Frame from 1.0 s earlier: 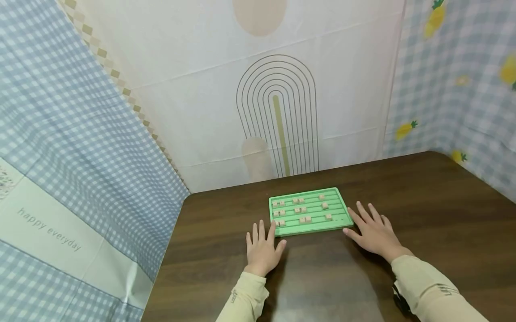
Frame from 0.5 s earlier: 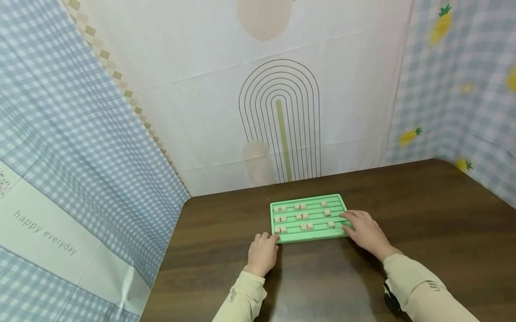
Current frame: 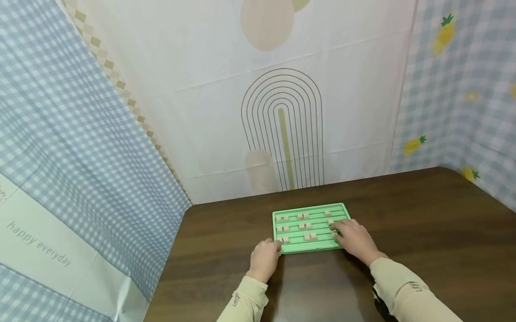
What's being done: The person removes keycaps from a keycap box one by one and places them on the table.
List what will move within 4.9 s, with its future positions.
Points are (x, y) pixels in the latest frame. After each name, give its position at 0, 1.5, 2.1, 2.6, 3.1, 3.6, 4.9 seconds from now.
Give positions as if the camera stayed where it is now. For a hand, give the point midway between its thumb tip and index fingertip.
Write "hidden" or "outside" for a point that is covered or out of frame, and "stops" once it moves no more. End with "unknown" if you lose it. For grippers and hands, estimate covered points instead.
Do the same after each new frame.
pale pink keycap: (334, 233) (378, 236) stops
pale pink keycap: (313, 236) (313, 236) (313, 236) (313, 236) (312, 234) (364, 223) (389, 240)
right hand: (332, 232) (376, 236) (371, 230) (320, 232) (312, 235) (362, 223) (324, 230)

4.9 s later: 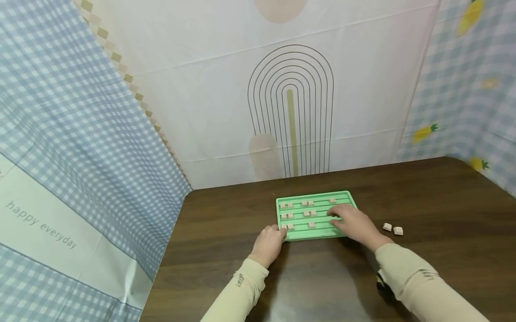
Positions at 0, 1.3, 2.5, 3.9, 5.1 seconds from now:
pale pink keycap: (311, 225) (340, 209) (414, 234) stops
pale pink keycap: (290, 227) (290, 227) (290, 227) (290, 228) (429, 233)
right hand: (330, 219) (341, 209) (406, 222) (291, 228) (425, 233)

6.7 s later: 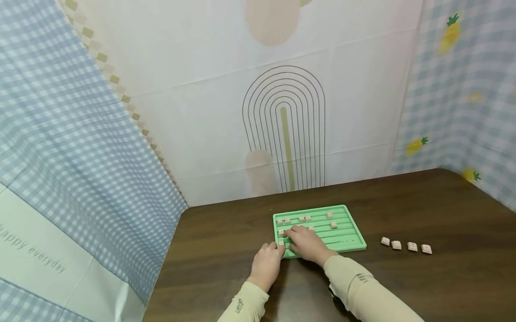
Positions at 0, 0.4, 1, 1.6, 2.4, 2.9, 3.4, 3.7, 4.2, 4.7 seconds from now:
pale pink keycap: (281, 243) (282, 243) (313, 225) (435, 245) (436, 250) stops
pale pink keycap: (334, 224) (334, 224) (334, 224) (334, 224) (334, 224) (334, 224) (333, 224) (333, 221) (376, 245) (380, 258)
right hand: (287, 240) (285, 244) (316, 229) (435, 246) (392, 225) (333, 224) (331, 226) (333, 223) (374, 245) (380, 257)

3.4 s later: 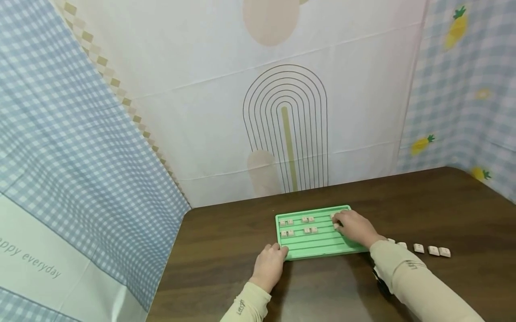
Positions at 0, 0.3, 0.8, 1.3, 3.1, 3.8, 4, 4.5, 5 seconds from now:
pale pink keycap: (337, 225) (337, 222) (381, 247) (385, 260) hidden (387, 259) stops
pale pink keycap: (314, 230) (314, 230) (314, 230) (314, 230) (315, 225) (392, 248) (401, 260) stops
right hand: (335, 227) (337, 224) (380, 247) (385, 259) (314, 226) (389, 249) (399, 260) (393, 259) (368, 239)

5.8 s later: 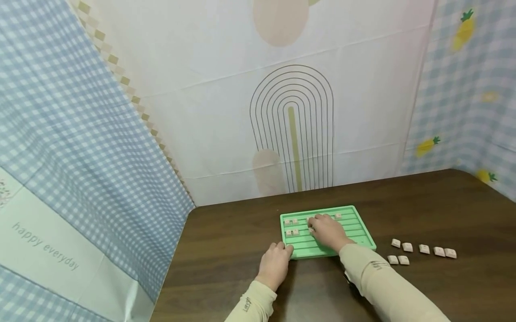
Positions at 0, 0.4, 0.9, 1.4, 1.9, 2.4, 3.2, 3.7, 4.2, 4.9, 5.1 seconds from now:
pale pink keycap: (311, 230) (312, 226) (380, 229) (414, 259) stops
pale pink keycap: (295, 233) (295, 233) (295, 233) (295, 233) (295, 233) (295, 233) (295, 232) (301, 230) (383, 232) (429, 267) (430, 267)
right hand: (311, 230) (312, 225) (378, 231) (411, 260) (410, 258) (343, 233) (297, 231) (301, 229) (378, 234) (427, 268) (425, 263)

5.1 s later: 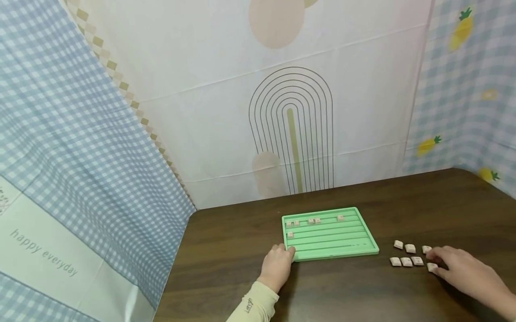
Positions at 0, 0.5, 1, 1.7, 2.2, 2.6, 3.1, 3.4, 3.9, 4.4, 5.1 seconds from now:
pale pink keycap: (290, 235) (290, 235) (291, 234) (296, 230) (393, 237) (444, 266) (442, 270) (444, 271) hidden hidden hidden
pale pink keycap: (340, 217) (340, 217) (340, 217) (340, 217) (340, 217) (340, 217) (340, 217) (340, 217) (340, 217) (339, 218) (375, 244)
right hand: (427, 263) (341, 229) (290, 232) (297, 230) (389, 238) (441, 266) (438, 270) (420, 249) (341, 217) (338, 217) (373, 245)

